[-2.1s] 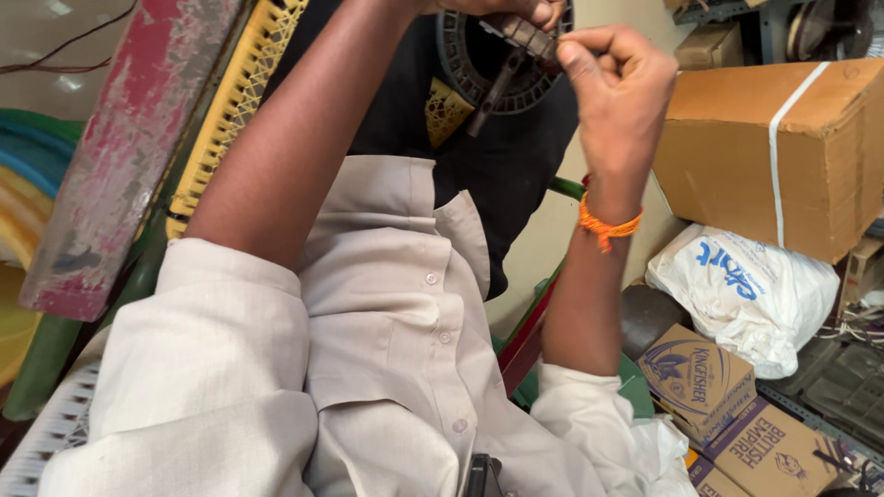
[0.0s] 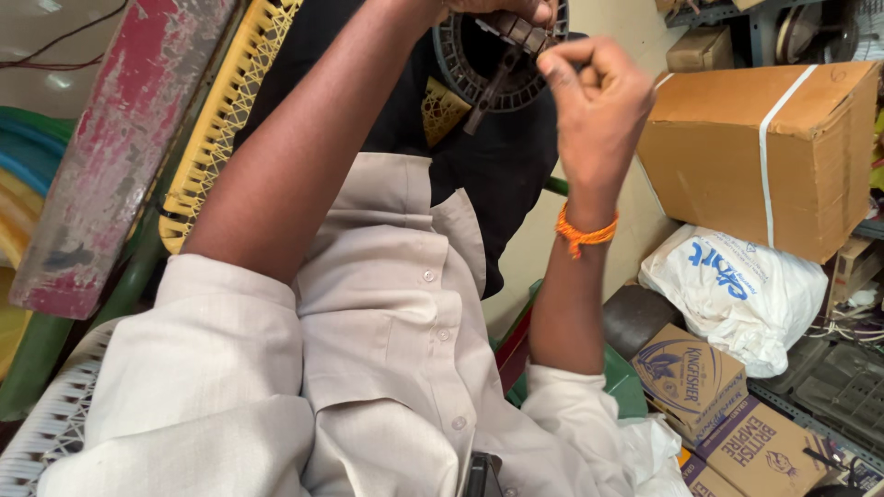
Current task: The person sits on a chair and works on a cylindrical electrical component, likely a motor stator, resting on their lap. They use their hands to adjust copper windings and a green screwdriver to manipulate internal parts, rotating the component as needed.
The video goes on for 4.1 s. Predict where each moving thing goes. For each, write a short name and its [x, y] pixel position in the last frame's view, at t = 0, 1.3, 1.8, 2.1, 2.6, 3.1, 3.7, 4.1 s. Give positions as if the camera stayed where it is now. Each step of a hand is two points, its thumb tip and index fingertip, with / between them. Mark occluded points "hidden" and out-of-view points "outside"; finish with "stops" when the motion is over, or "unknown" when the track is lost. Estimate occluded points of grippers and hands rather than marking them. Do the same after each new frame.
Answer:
motor stator with metal shaft: hidden [540, 43] [537, 46] [532, 35] [520, 38] [541, 41] [539, 42] [533, 39]
right hand: [549, 54]/[558, 62] [604, 29]/[605, 38] outside/[618, 14] outside/[612, 35] [519, 82]/[523, 86] [545, 122]/[549, 120] [602, 10]/[608, 26] outside/[623, 30]

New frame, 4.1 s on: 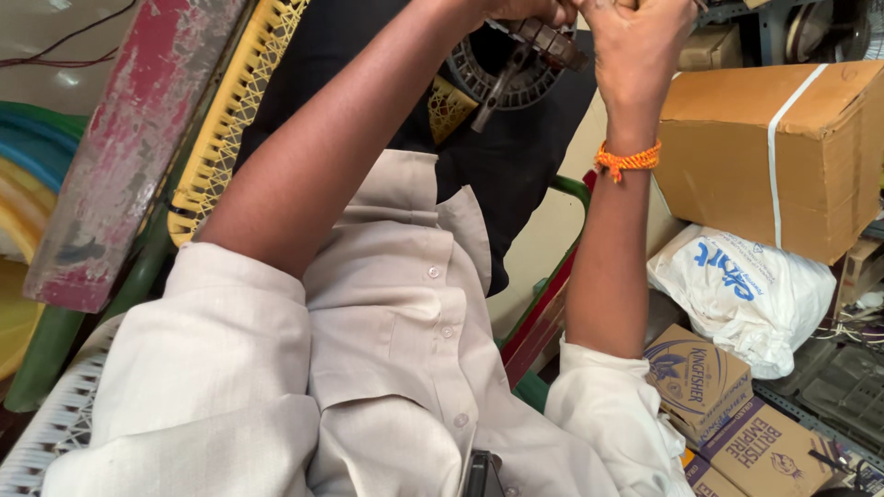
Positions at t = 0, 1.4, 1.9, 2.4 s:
left hand: [606, 22]/[628, 17] [588, 31]/[582, 36] [553, 76]/[570, 17] [540, 63]/[563, 31]
right hand: outside/[631, 29] [539, 96]/[534, 86] [541, 133]/[539, 123] [619, 54]/[614, 60]

